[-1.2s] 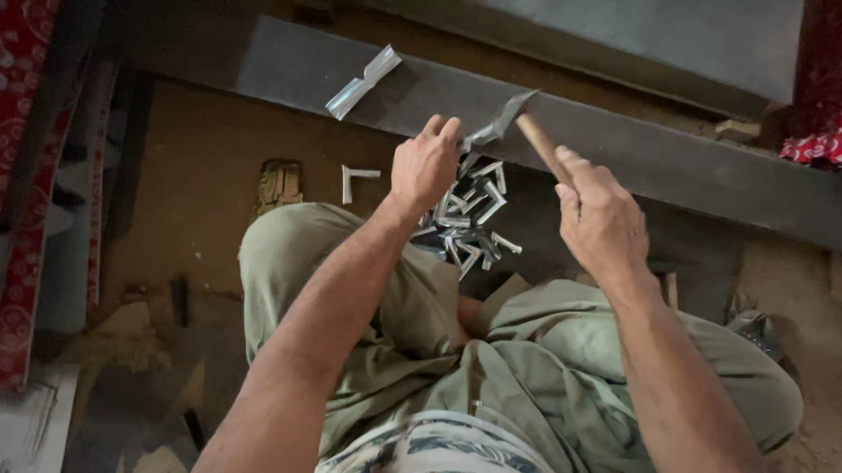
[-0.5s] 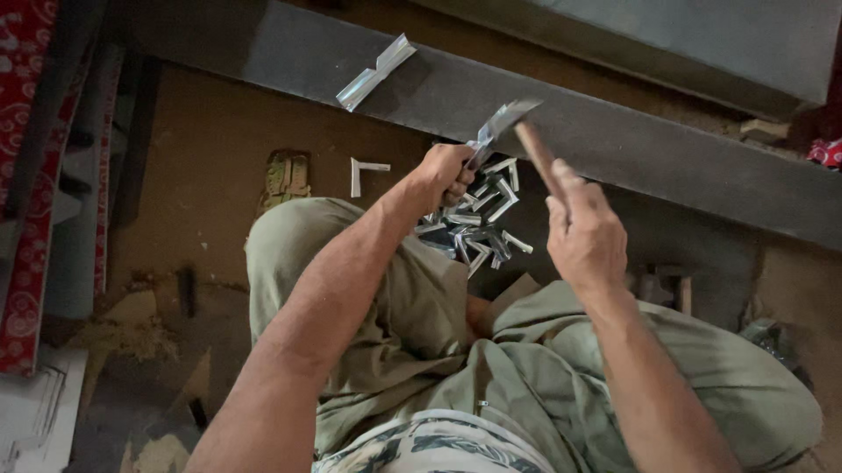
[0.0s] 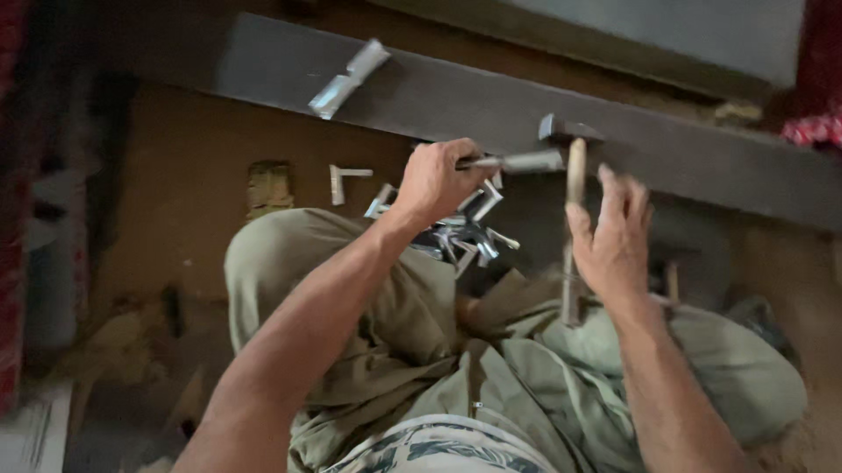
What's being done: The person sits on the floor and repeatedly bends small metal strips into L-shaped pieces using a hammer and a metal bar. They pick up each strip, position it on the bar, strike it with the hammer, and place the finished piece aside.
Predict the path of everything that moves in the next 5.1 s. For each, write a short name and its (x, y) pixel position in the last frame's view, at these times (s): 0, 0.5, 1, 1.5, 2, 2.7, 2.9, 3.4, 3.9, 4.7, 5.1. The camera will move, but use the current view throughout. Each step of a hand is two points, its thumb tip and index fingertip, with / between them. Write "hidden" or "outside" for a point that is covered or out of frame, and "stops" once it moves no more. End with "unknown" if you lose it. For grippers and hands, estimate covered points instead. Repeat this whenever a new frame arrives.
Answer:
wooden-handled hammer: (575, 191) (577, 192) (577, 192) (582, 183) (576, 131) (591, 129) (574, 172) (584, 188) (584, 188) (583, 149) (546, 167)
shiny notched metal strip: (510, 162) (520, 247) (543, 238) (523, 177) (481, 114) (486, 116) (481, 122) (533, 221) (485, 205) hidden hidden
shiny notched metal strip: (350, 79) (350, 79) (350, 79) (350, 79) (350, 79) (350, 79) (350, 79) (350, 79) (350, 79) (469, 141) (463, 149)
left hand: (490, 171)/(476, 169) (505, 247)/(521, 228) (518, 222)/(525, 210) (514, 210)/(505, 145) (488, 157)/(454, 83) (485, 162)/(466, 70) (488, 165)/(467, 74) (530, 214)/(527, 223) (435, 138)/(415, 105) (460, 144)/(445, 139) (459, 146)/(447, 140)
right hand: (570, 203)/(597, 165) (517, 269)/(520, 266) (536, 262)/(575, 240) (547, 207)/(573, 167) (574, 181)/(600, 146) (579, 186)/(602, 156) (571, 201)/(578, 178) (541, 237)/(542, 231) (512, 219)/(524, 200) (594, 195)/(605, 159) (568, 209)/(570, 172)

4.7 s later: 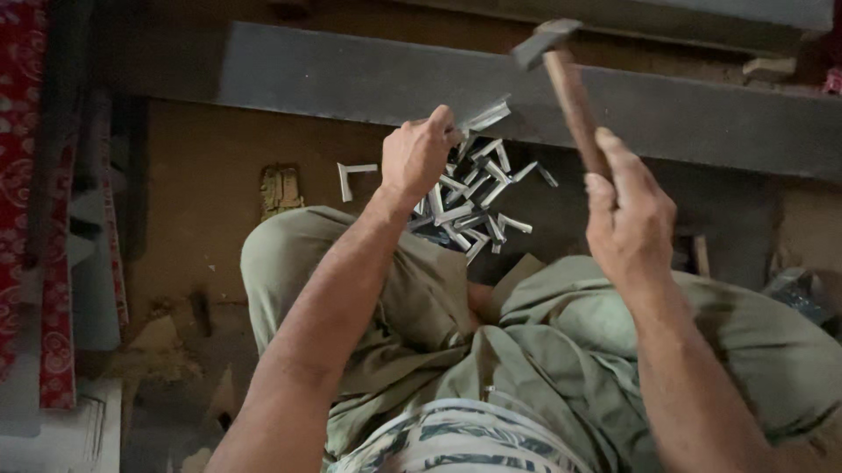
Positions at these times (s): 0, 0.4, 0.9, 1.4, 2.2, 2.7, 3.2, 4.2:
wooden-handled hammer: (581, 125) (544, 148) (568, 132) (525, 141) (574, 163) stops
shiny notched metal strip: (467, 127) (461, 136) (468, 127) (458, 133) (541, 238) (534, 259) (554, 233) (538, 203)
left hand: (459, 131)/(443, 128) (458, 134)/(444, 128) (456, 132)/(446, 136) (452, 136)/(455, 154) (525, 236)/(521, 217) (527, 253)/(530, 238) (524, 207)/(532, 200) (512, 223)/(533, 184)
right hand: (596, 173)/(605, 133) (569, 190)/(569, 151) (589, 180)/(593, 140) (544, 189)/(551, 155) (564, 267)/(565, 248) (536, 281)/(544, 275) (541, 257)/(589, 237) (574, 217)/(544, 196)

